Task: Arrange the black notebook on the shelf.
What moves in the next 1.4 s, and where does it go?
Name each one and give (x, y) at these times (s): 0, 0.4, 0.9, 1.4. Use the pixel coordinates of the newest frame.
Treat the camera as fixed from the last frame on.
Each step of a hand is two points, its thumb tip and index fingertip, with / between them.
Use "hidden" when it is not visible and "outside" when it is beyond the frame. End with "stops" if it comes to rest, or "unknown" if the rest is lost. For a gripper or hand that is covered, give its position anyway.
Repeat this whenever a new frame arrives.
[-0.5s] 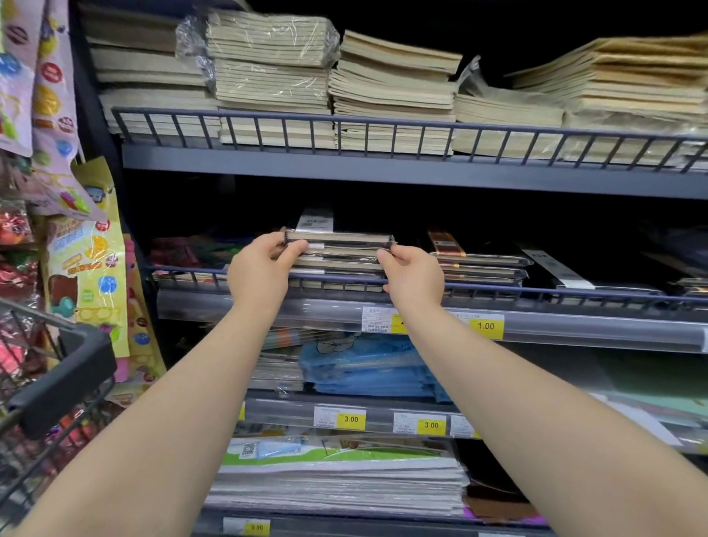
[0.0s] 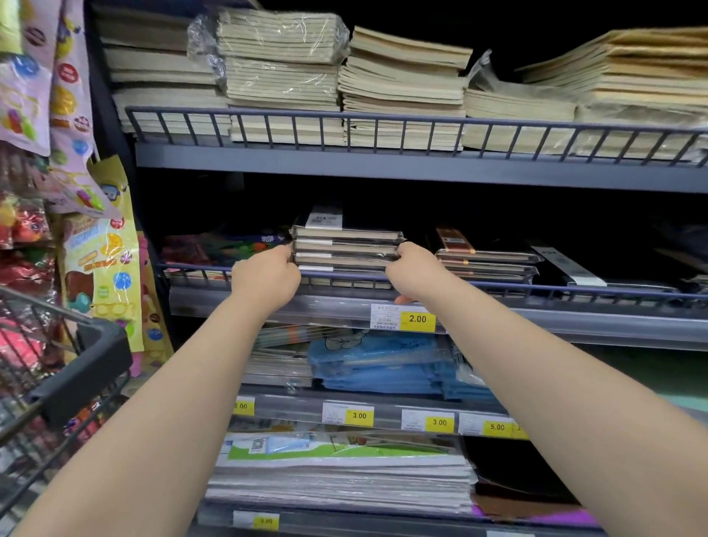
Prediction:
left hand: (284, 262)/(286, 260) (290, 268)/(271, 220) (316, 278)/(300, 227) (325, 321)/(315, 275)
right hand: (395, 272)/(392, 261) (390, 275)/(405, 229) (381, 286)/(391, 233) (369, 340)/(371, 294)

